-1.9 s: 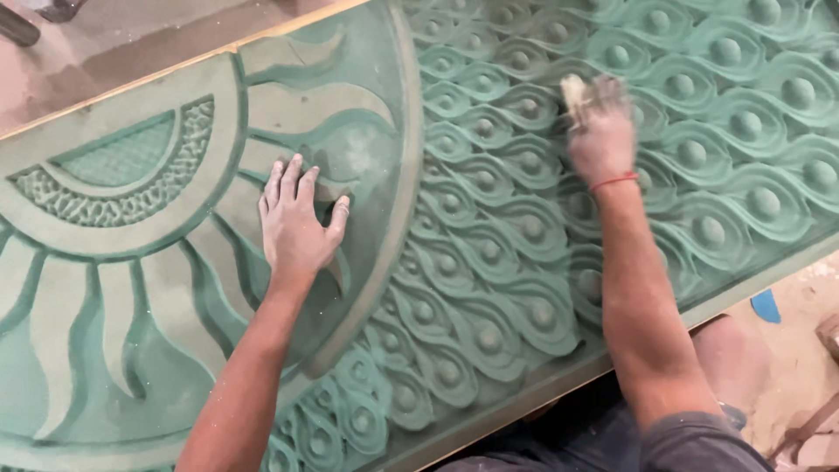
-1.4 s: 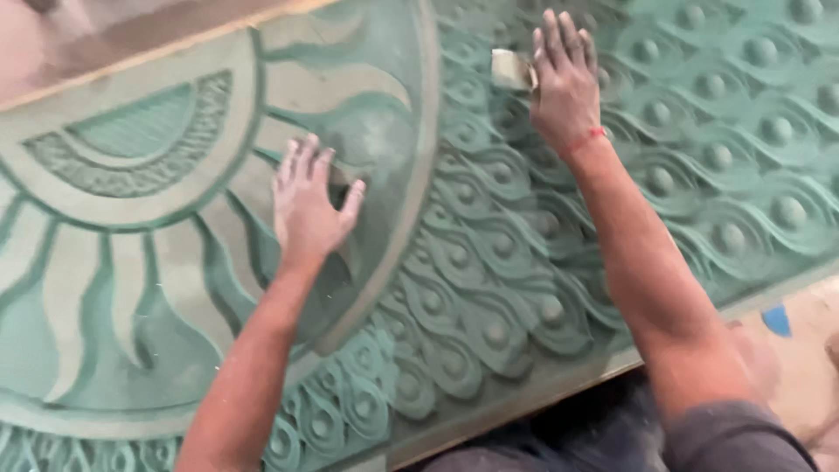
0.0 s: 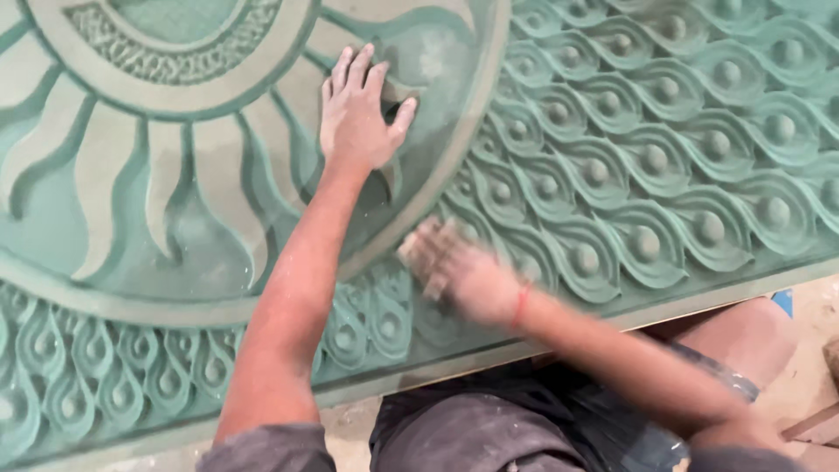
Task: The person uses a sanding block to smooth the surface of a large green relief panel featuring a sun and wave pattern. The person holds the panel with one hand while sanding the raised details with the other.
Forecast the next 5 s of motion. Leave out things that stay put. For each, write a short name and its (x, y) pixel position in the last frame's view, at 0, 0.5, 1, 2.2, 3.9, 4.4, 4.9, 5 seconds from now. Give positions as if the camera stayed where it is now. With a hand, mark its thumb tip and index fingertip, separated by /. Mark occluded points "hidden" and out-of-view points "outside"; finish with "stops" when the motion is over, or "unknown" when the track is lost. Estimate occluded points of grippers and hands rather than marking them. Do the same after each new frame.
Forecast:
beige folded sandpaper block: (426, 256) (442, 257) (690, 242) (509, 190) (572, 265) (737, 239) (796, 241) outside
left hand: (408, 102)/(380, 64) (412, 97)/(382, 59) (410, 97)/(379, 59) (164, 345)/(119, 326) (142, 377)/(110, 367) unknown
right hand: (444, 276)/(418, 242) (456, 290)/(436, 246) (642, 275)/(644, 231) (483, 228)/(477, 207) (562, 301)/(556, 268) (714, 265)/(701, 236) (807, 259)/(802, 237) outside

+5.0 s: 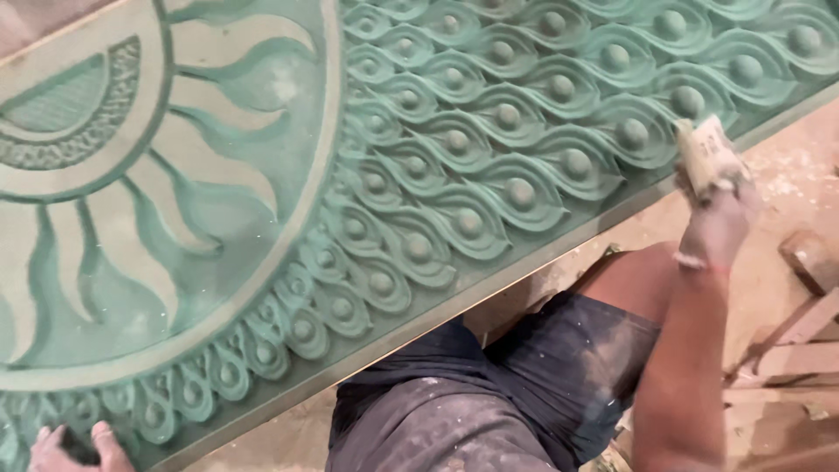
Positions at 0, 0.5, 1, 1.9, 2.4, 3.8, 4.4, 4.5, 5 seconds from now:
beige folded sandpaper block: (709, 156) (486, 321) (485, 356) (484, 351) (481, 344) (582, 73) (551, 61) (537, 48) (524, 44)
left hand: (98, 420)/(58, 424) (478, 331)/(471, 281) (487, 351)/(481, 337) (426, 294)/(409, 265) (363, 209)/(292, 149) (281, 35)/(225, 32) (286, 29)/(234, 28) stops
right hand: (713, 169)/(703, 149) (513, 318)/(488, 307) (495, 354)/(489, 351) (483, 354)/(466, 315) (479, 347)/(462, 313) (574, 75)/(586, 56) (539, 68)/(559, 44) (525, 56)/(546, 35) (531, 45)/(532, 41)

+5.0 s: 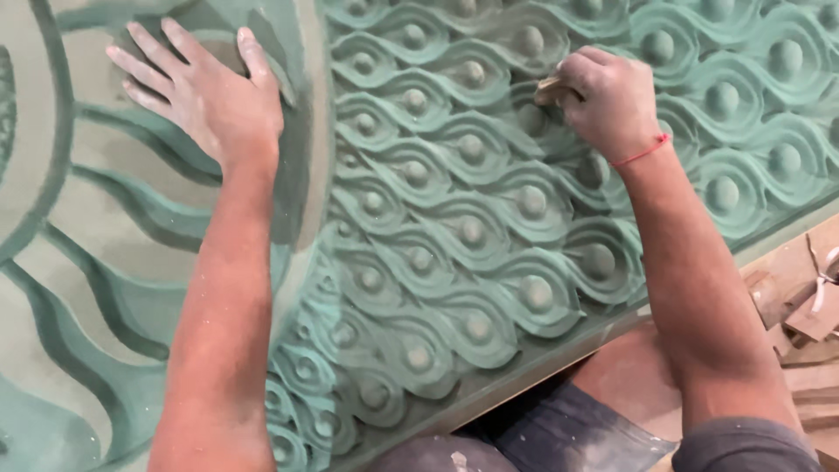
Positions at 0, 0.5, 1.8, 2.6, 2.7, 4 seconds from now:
beige folded sandpaper block: (552, 90) (536, 90) (536, 86) (498, 107) (500, 114) (513, 117)
left hand: (245, 39)/(163, 25) (249, 33)/(165, 16) (256, 32)/(174, 16) (227, 36)/(150, 19) (226, 39)/(150, 21) (241, 38)/(160, 22)
right hand: (560, 92)/(563, 90) (518, 100)/(524, 92) (539, 89)/(547, 85) (510, 122)/(515, 114) (508, 126)/(512, 118) (516, 123)/(525, 114)

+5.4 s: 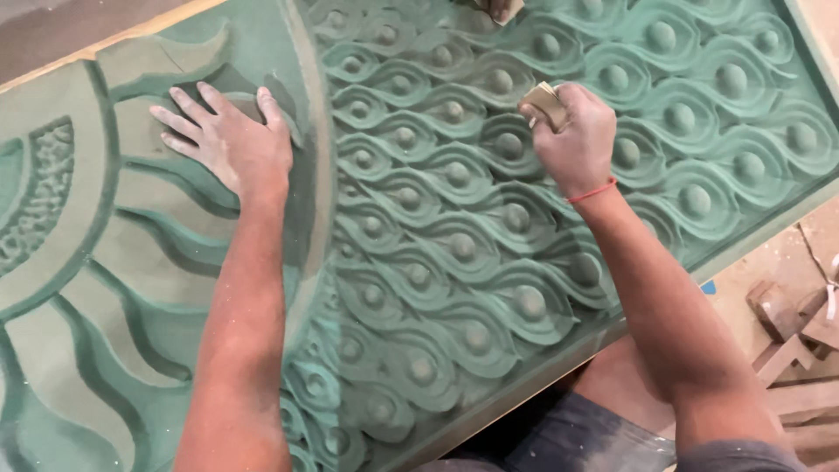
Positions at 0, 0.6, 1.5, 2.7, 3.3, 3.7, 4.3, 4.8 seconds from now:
beige folded sandpaper block: (543, 108) (495, 131) (479, 93) (449, 89) (441, 94) (465, 78) (465, 81) (433, 98)
left hand: (262, 93)/(196, 84) (266, 92)/(199, 84) (276, 91)/(206, 82) stops
right hand: (521, 113)/(540, 105) (505, 130)/(496, 125) (474, 97)/(485, 91) (445, 99)/(446, 92) (455, 91)/(461, 86) (470, 82)/(475, 77) (457, 90)/(465, 83) (442, 98)/(446, 94)

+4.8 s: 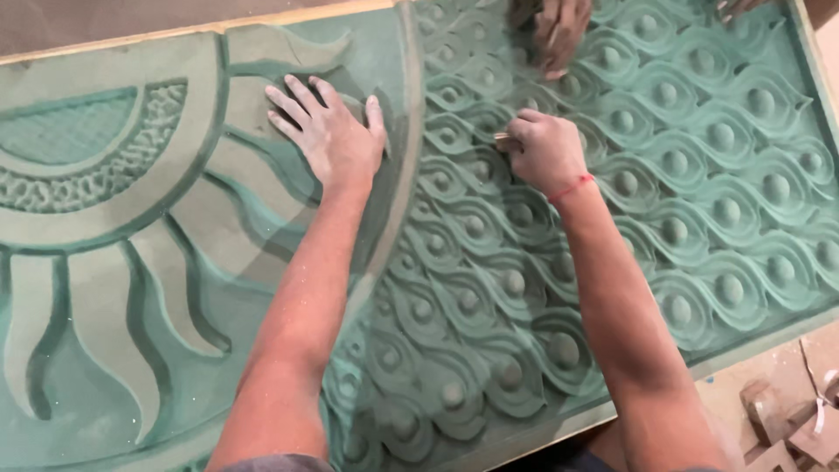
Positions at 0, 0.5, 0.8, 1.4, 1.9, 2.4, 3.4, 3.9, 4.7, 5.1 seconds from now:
beige folded sandpaper block: (506, 140) (521, 146) (518, 141) (509, 142) (509, 144) (594, 119) (548, 152) (545, 143) (503, 140) (505, 140)
right hand: (514, 142)/(518, 140) (518, 148)/(532, 142) (516, 150)/(529, 144) (522, 151)/(525, 148) (515, 145)/(520, 145) (581, 129)/(576, 121) (544, 151)/(550, 148) (547, 144)/(553, 145) (521, 140)/(515, 136) (519, 139)/(518, 134)

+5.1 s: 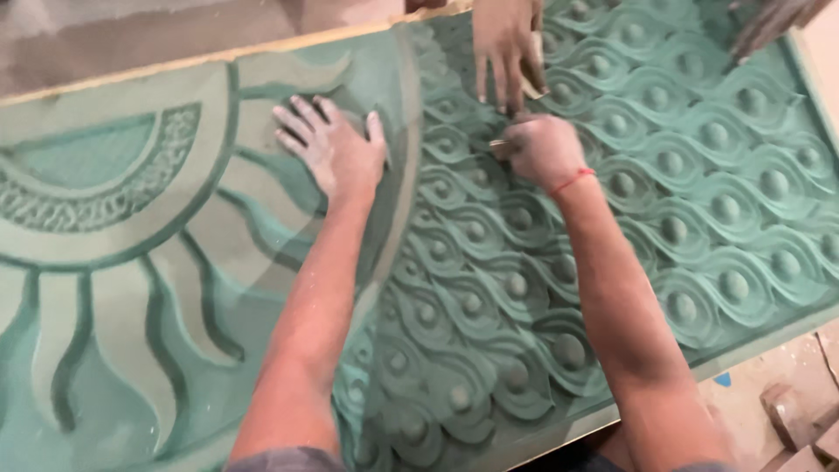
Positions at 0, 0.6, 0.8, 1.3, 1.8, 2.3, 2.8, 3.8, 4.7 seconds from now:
beige folded sandpaper block: (503, 148) (550, 143) (547, 152) (520, 144) (531, 156) (531, 152) (539, 163) (530, 154) (534, 160)
right hand: (517, 146)/(515, 142) (546, 145)/(555, 141) (545, 152)/(551, 150) (522, 154)/(532, 153) (525, 153)/(537, 156) (522, 153)/(535, 152) (528, 166)/(544, 163) (525, 163)/(536, 155) (518, 158)/(537, 160)

